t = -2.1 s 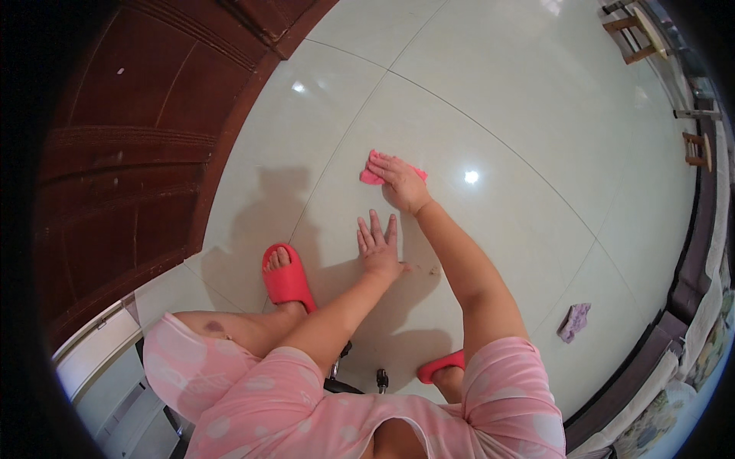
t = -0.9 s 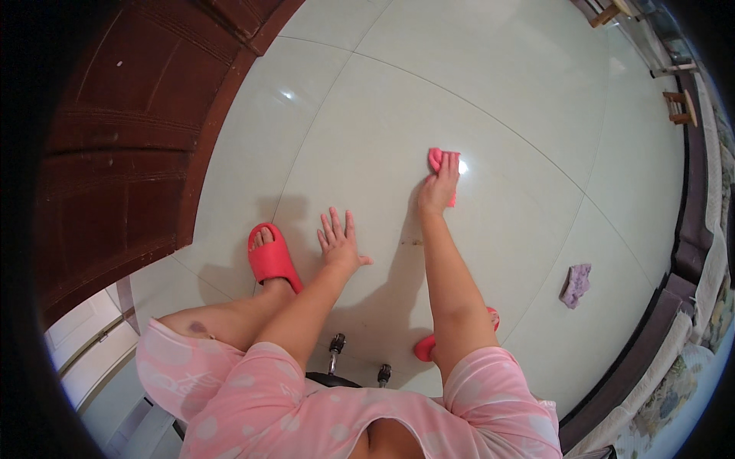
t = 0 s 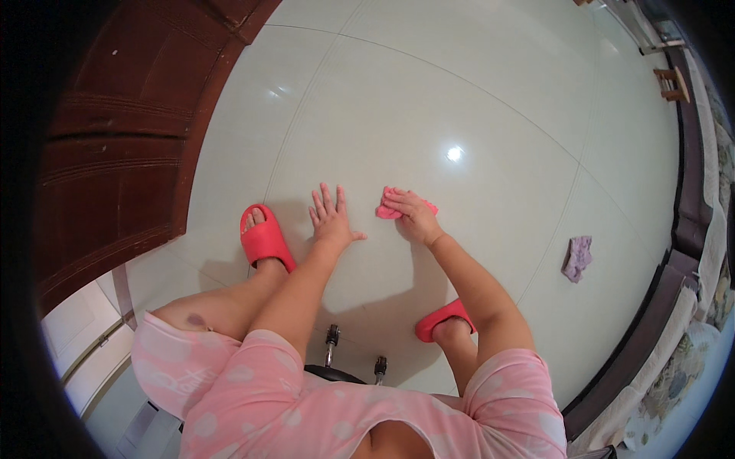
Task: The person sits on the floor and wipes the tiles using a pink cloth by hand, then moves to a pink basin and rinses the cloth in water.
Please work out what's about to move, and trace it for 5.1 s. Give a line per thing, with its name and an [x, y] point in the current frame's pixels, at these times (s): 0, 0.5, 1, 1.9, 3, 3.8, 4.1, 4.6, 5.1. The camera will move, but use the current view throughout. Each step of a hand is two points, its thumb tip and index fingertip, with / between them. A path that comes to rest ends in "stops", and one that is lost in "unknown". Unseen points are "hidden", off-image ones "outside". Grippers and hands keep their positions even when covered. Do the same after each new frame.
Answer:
pink cloth: [400, 205] [492, 203] [391, 208] [406, 218] [439, 292] [460, 327] [477, 334] [493, 306] [517, 252]
right hand: [402, 212]/[385, 203] [492, 211]/[495, 190] [393, 217]/[382, 198] [408, 228]/[406, 207] [445, 296]/[456, 272] [461, 329]/[476, 316] [478, 336]/[490, 330] [495, 300]/[510, 304] [511, 245]/[527, 237]

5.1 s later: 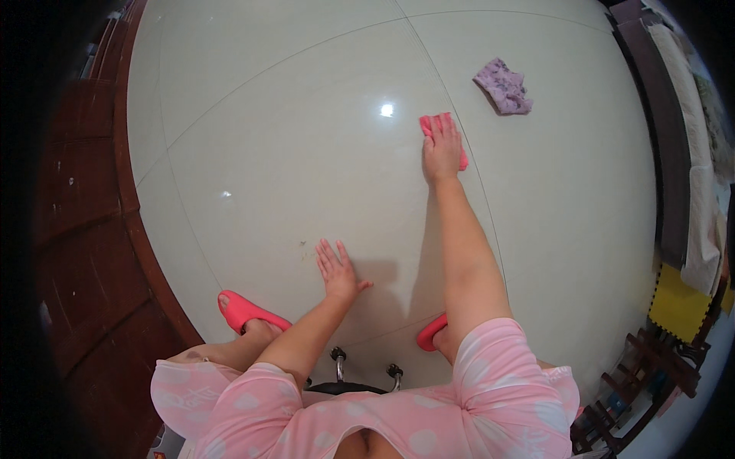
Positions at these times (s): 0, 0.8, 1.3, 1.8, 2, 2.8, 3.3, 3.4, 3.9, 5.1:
pink cloth: [442, 139] [388, 221] [466, 190] [391, 227] [385, 237] [389, 245] [479, 194] [472, 183] [426, 145] [459, 205]
left hand: [369, 285]/[336, 242] [371, 276]/[336, 232] [370, 278]/[336, 234] [372, 277]/[336, 233] [372, 277]/[338, 232] [373, 276]/[338, 231] [373, 278]/[337, 233] [371, 279]/[337, 234] [373, 281]/[339, 237] [358, 294]/[328, 254]
right hand: [430, 138]/[436, 118] [395, 223]/[387, 211] [462, 189]/[469, 173] [385, 234]/[375, 222] [387, 242]/[378, 230] [394, 250]/[383, 236] [477, 193]/[484, 178] [469, 183]/[476, 165] [424, 148]/[418, 130] [453, 203]/[451, 194]

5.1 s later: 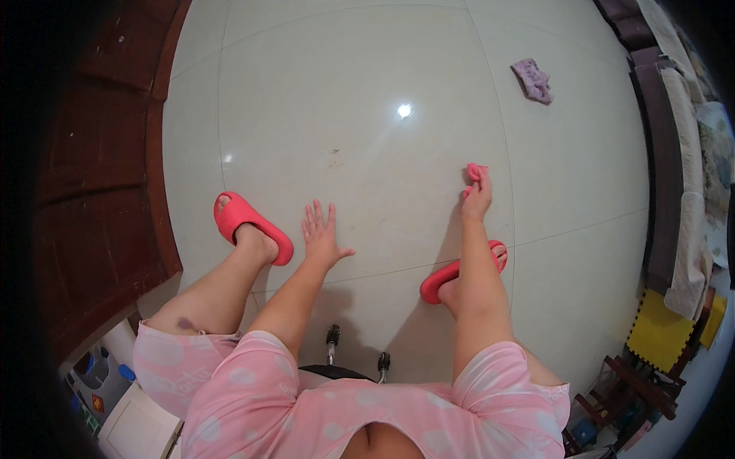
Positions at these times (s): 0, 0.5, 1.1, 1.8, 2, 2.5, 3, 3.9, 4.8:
pink cloth: [473, 179] [379, 207] [416, 143] [338, 194] [345, 226] [412, 164] [347, 207] [357, 240] [380, 257]
left hand: [352, 254]/[329, 205] [355, 254]/[332, 204] [357, 257]/[334, 208] [334, 241]/[310, 217] [324, 237]/[309, 217] [328, 240]/[312, 219] [325, 243]/[309, 220] [329, 245]/[321, 229] [319, 269]/[315, 249]
right hand: [468, 176]/[467, 167] [381, 217]/[371, 198] [412, 143]/[414, 127] [336, 198]/[324, 195] [343, 231]/[330, 228] [414, 165]/[409, 153] [345, 210]/[335, 204] [361, 235]/[352, 222] [382, 256]/[373, 241]

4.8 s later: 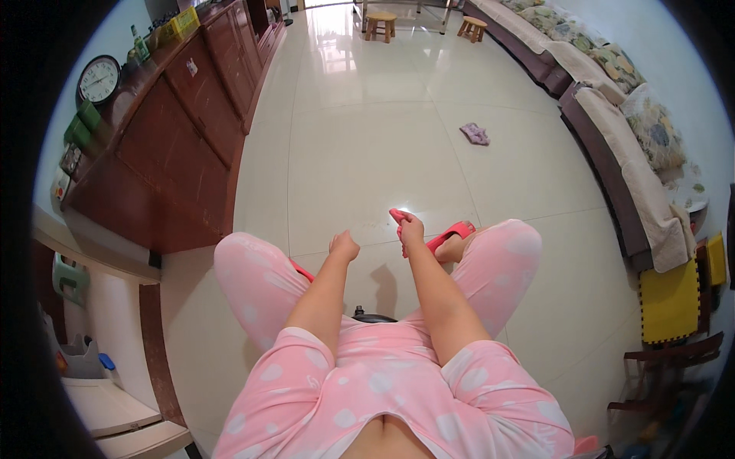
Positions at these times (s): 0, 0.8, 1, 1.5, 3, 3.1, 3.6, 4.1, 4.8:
pink cloth: [401, 223] [403, 241] [414, 247] [437, 234] [421, 232] [406, 236] [349, 269] [440, 215] [370, 202]
left hand: [353, 246]/[350, 236] [363, 274]/[357, 257] [362, 285]/[356, 263] [348, 275]/[325, 241] unknown
right hand: [402, 219]/[395, 212] [404, 234]/[400, 226] [417, 240]/[415, 232] [442, 233]/[442, 225] [424, 233]/[421, 225] [408, 239]/[405, 229] [359, 268]/[350, 260] [443, 214]/[447, 207] [370, 204]/[370, 195]

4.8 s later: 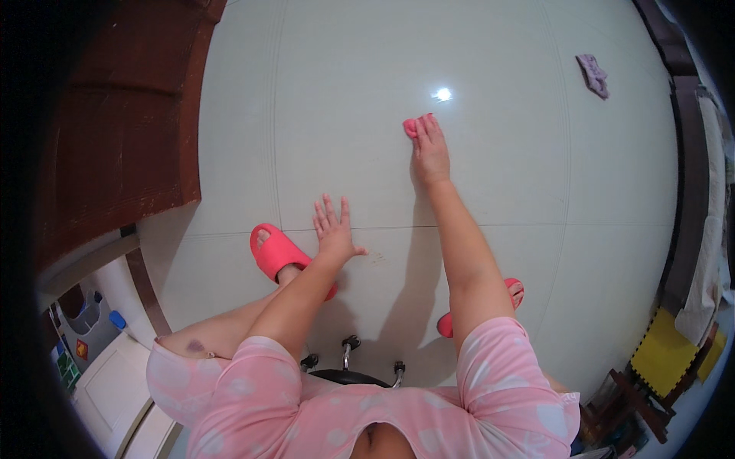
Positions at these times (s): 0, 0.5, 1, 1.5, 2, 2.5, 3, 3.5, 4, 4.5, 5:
pink cloth: [419, 132] [366, 212] [483, 185] [421, 197] [368, 253] [417, 241] [415, 262] [409, 254] [380, 190] [408, 142] [409, 118]
left hand: [364, 255]/[341, 197] [355, 250]/[341, 196] [346, 250]/[333, 192] [346, 250]/[334, 194] [343, 234]/[339, 193] [365, 241]/[364, 218] [365, 255]/[356, 225] [342, 253]/[328, 222] [308, 228]/[287, 208] [289, 183]/[273, 177] [278, 169]/[254, 157]
right hand: [418, 136]/[420, 121] [369, 217]/[359, 204] [488, 189]/[484, 175] [426, 209]/[419, 190] [376, 254]/[364, 242] [427, 230]/[422, 211] [426, 255]/[427, 226] [417, 245]/[421, 217] [390, 179]/[388, 157] [417, 133]/[421, 114] [409, 117]/[422, 108]

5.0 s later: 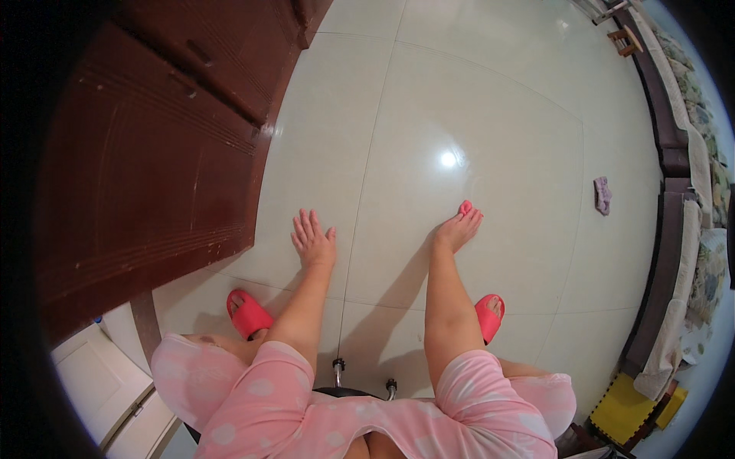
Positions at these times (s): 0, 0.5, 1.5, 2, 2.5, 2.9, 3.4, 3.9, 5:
pink cloth: [463, 216] [445, 152] [364, 225] [460, 188] [409, 148] [375, 226] [457, 206] [408, 205] [406, 238]
right hand: [464, 215]/[475, 209] [436, 147]/[453, 138] [360, 236]/[346, 226] [460, 186]/[462, 173] [410, 157]/[403, 140] [369, 233]/[359, 222] [457, 205]/[457, 190] [409, 210]/[402, 195] [403, 244]/[401, 231]

